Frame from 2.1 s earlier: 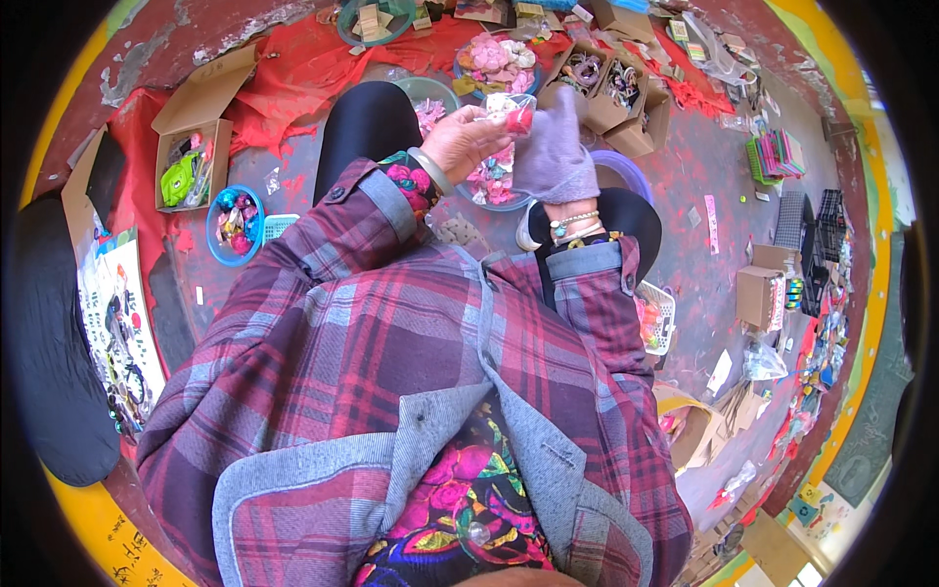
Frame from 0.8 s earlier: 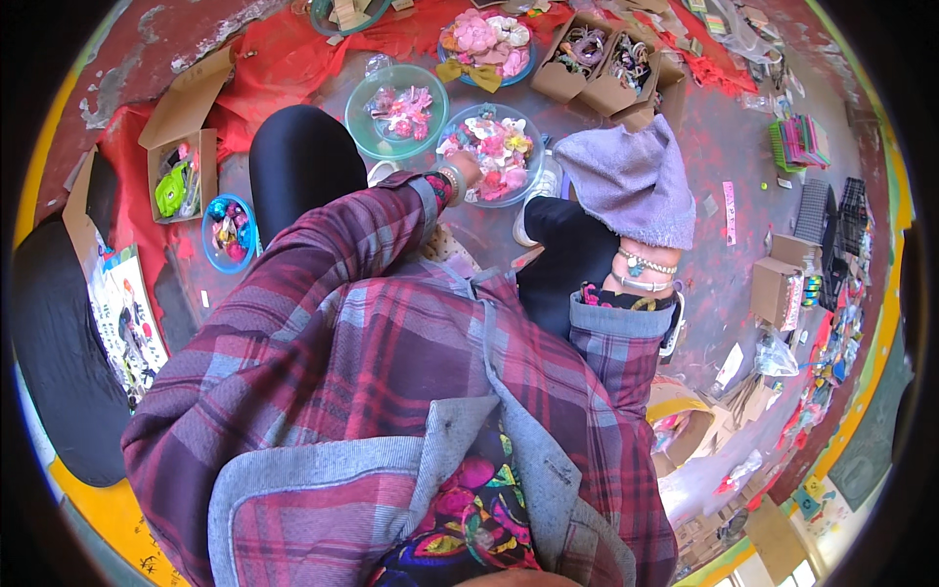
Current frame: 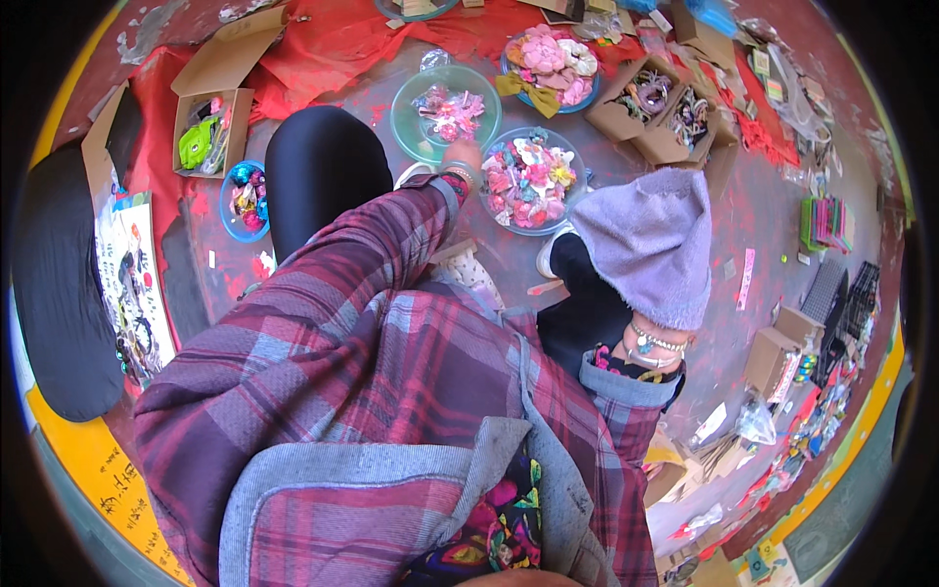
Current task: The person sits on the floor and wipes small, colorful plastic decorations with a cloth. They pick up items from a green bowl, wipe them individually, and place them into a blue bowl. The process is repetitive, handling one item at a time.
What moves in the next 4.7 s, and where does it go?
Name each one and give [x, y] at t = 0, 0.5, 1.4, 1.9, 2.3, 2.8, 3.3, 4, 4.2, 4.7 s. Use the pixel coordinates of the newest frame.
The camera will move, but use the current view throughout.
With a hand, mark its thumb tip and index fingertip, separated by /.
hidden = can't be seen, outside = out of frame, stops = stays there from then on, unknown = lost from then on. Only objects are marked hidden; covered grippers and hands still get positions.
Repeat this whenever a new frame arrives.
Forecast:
purple cloth: [650, 242] [628, 234] [620, 224] [618, 237] [594, 203] [598, 227] [596, 200] [594, 224] [581, 229] [596, 233]
clear packet of colorful decorations: [433, 106] [433, 106] [438, 105] [446, 60] [472, 71] [562, 156] [568, 141] [546, 177] [533, 185] [547, 172]
left hand: [477, 147]/[472, 147] [439, 112]/[421, 104] [444, 99]/[429, 103] [422, 64]/[433, 65] [427, 72]/[451, 72] [520, 173]/[543, 153] [540, 161]/[552, 142] [508, 155]/[520, 152] [503, 161]/[536, 140] [515, 131]/[537, 131]
right hand: [697, 217]/[658, 193] [673, 188]/[626, 180] [649, 167]/[626, 188] [629, 190]/[608, 189] [605, 173]/[582, 149] [559, 186]/[563, 162] [575, 160]/[577, 140] [553, 209]/[595, 147] [525, 222]/[563, 146] [517, 228]/[570, 153]

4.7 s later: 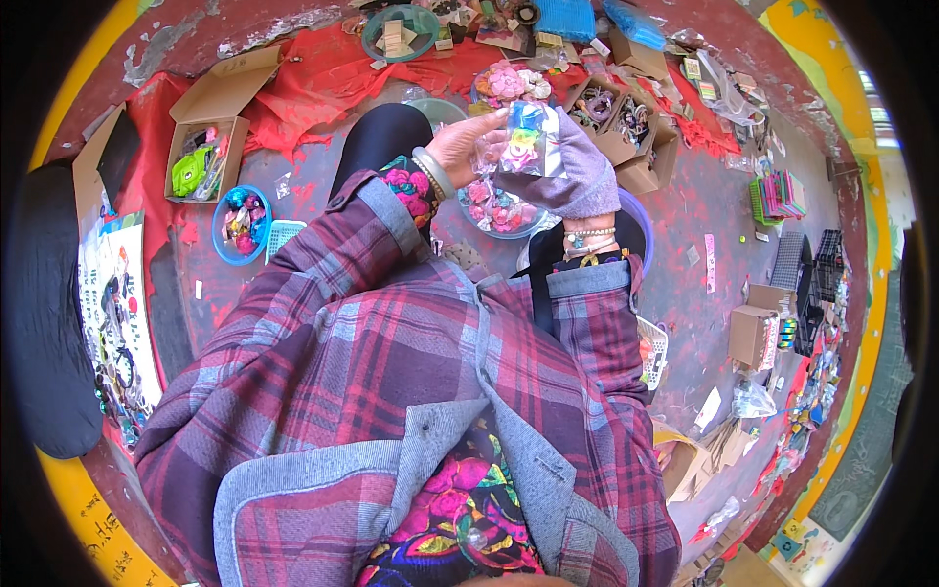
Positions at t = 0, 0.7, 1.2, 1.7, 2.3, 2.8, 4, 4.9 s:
purple cloth: [572, 173] [570, 176] [579, 177] [578, 179] [580, 179] [628, 191] [625, 186] [629, 197]
clear packet of colorful decorations: [528, 139] [522, 143] [538, 145] [533, 145] [522, 107] [496, 127] hidden hidden
left hand: [502, 115]/[516, 118] [512, 128]/[518, 130] [519, 147]/[517, 145] [518, 139]/[517, 140] [493, 112]/[496, 119] [478, 123]/[474, 130] [421, 211]/[415, 212] [432, 267]/[438, 264]
right hand: [513, 176]/[544, 121] [525, 177]/[538, 132] [537, 173]/[548, 138] [535, 175]/[550, 131] [570, 155]/[585, 127] [675, 167]/[651, 160] [627, 167]/[617, 148] [601, 182]/[638, 161]

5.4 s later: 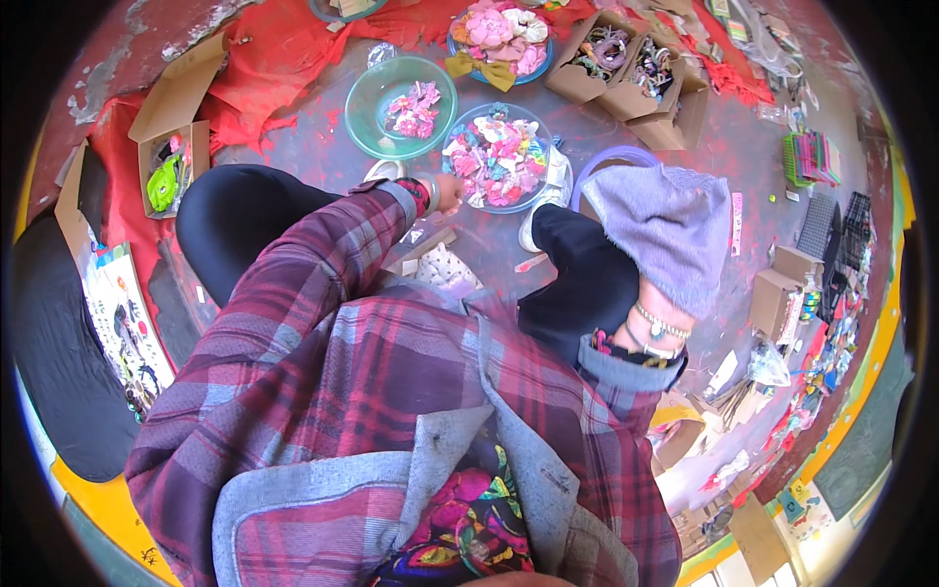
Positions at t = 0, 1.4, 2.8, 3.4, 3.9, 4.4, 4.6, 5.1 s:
purple cloth: [663, 227] [537, 238] [555, 217] [547, 226] [616, 219] [606, 215] [604, 216] [592, 212]
small white and pink decoration: hidden [497, 140] [504, 157] [504, 171] [478, 162] [462, 157] [480, 153] [495, 156]
left hand: [454, 204]/[455, 199] [469, 188]/[477, 180] [478, 204]/[498, 199] [489, 228]/[507, 231] [460, 163]/[460, 167] [463, 151]/[472, 153] [473, 154]/[494, 157] [468, 215]/[505, 182]
right hand: [654, 191]/[669, 181] [489, 222]/[484, 169] [549, 174]/[524, 156] [504, 211]/[490, 171] [642, 164]/[620, 160] [623, 160]/[597, 160] [623, 162]/[596, 158] [605, 153]/[582, 162]

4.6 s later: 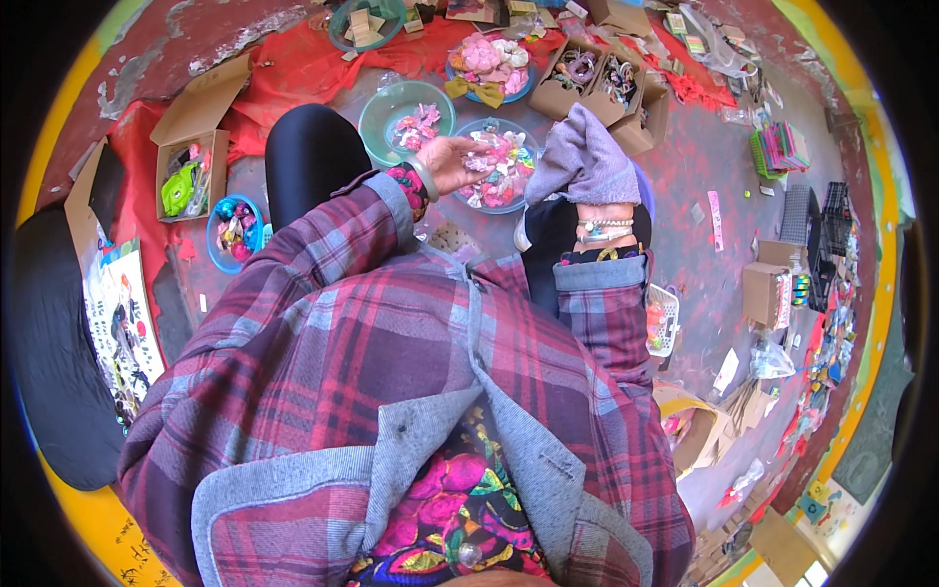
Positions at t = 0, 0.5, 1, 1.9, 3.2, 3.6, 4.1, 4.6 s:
purple cloth: [584, 161] [575, 160] [577, 160] [536, 172] [598, 158] [587, 165] [571, 162] [569, 158]
small white and pink decoration: [477, 161] [489, 154] [483, 132] [474, 144] hidden hidden hidden hidden
bunch of pink decorations: [418, 126] [418, 126] [418, 126] [418, 126] [418, 126] [418, 126] [420, 107] [419, 108]
left hand: [474, 142]/[491, 146] [477, 159]/[504, 137] [488, 147]/[511, 139] [506, 174]/[503, 199] [458, 150]/[451, 153] [469, 159]/[467, 156] [434, 124]/[423, 120] [437, 126]/[423, 110]
right hand: [591, 115]/[571, 118] [577, 111]/[561, 121] [577, 115]/[556, 119] [503, 157]/[490, 116] [640, 125]/[618, 119] [607, 132]/[591, 116] [552, 137]/[554, 137] [531, 155]/[565, 125]

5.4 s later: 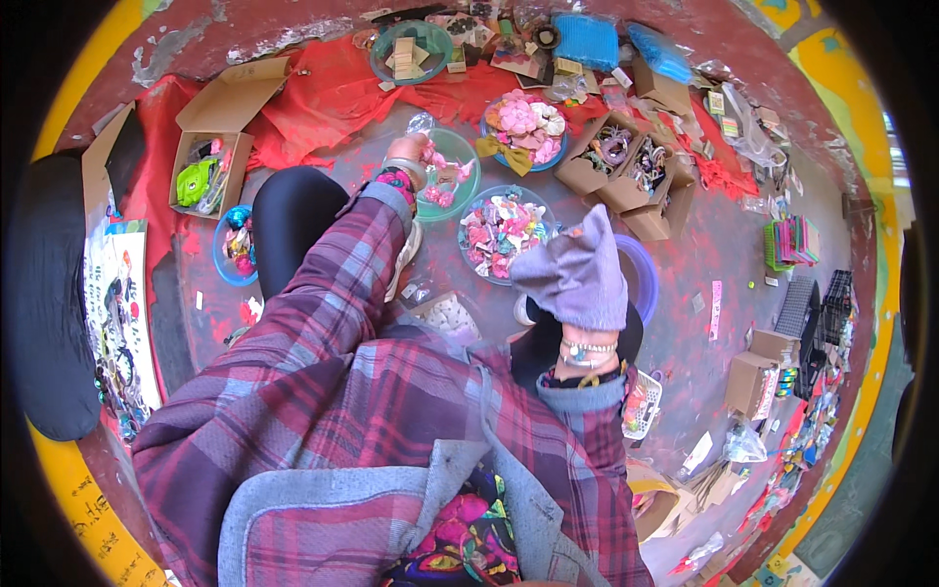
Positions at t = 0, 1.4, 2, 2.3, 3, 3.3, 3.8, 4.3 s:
purple cloth: [578, 274] [554, 260] [563, 263] [564, 264] [562, 270] [563, 267] [562, 261] [554, 262]
bunch of pink decorations: [427, 156] [500, 216] [505, 245] [507, 250] [495, 262] [493, 238] [484, 250] [472, 274]
left hand: [430, 139]/[430, 138] [470, 164]/[496, 159] [484, 213]/[500, 215] [469, 199]/[480, 194] [488, 222]/[491, 216] [480, 207]/[485, 199] [459, 214]/[470, 212] [446, 236]/[460, 231]
right hand: [607, 225]/[579, 230] [524, 223]/[547, 186] [519, 231]/[541, 191] [538, 228]/[554, 189] [518, 247]/[546, 200] [527, 243]/[542, 200] [577, 217]/[554, 202] [525, 249]/[556, 211]

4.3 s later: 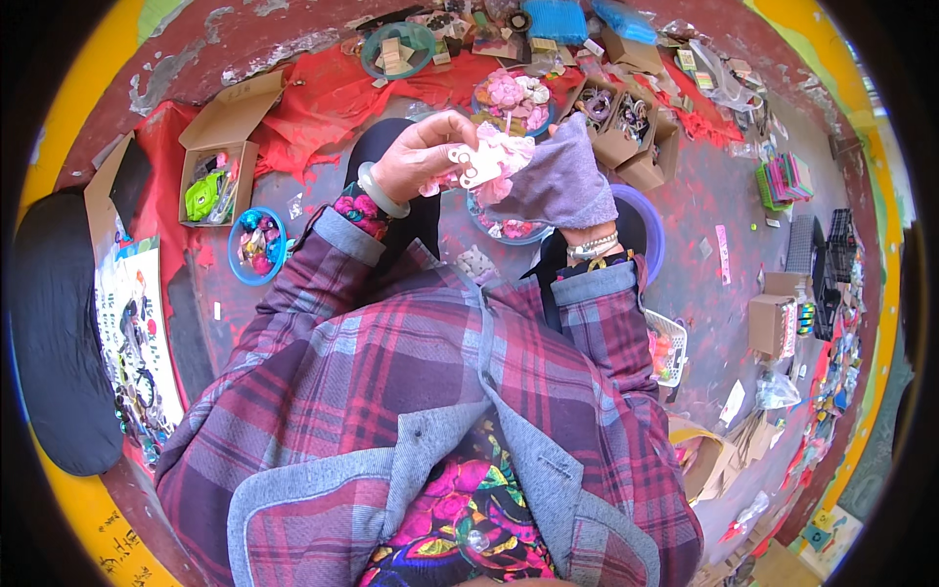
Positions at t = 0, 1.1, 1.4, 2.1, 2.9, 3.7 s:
purple cloth: [559, 181] [550, 191] [551, 190] [564, 194] [574, 184] [615, 210]
bunch of pink decorations: [491, 161] [517, 180] [497, 163] [504, 196] [503, 177] [480, 164]
left hand: [462, 151]/[473, 147] [501, 162]/[505, 159] [487, 137]/[507, 142] [505, 180]/[532, 176] [501, 171]/[526, 161] [469, 155]/[486, 150]
right hand: [531, 172]/[551, 136] [516, 175]/[535, 134] [553, 137]/[523, 139] [548, 135]/[522, 135] [590, 132]/[562, 135] [628, 158]/[617, 163]

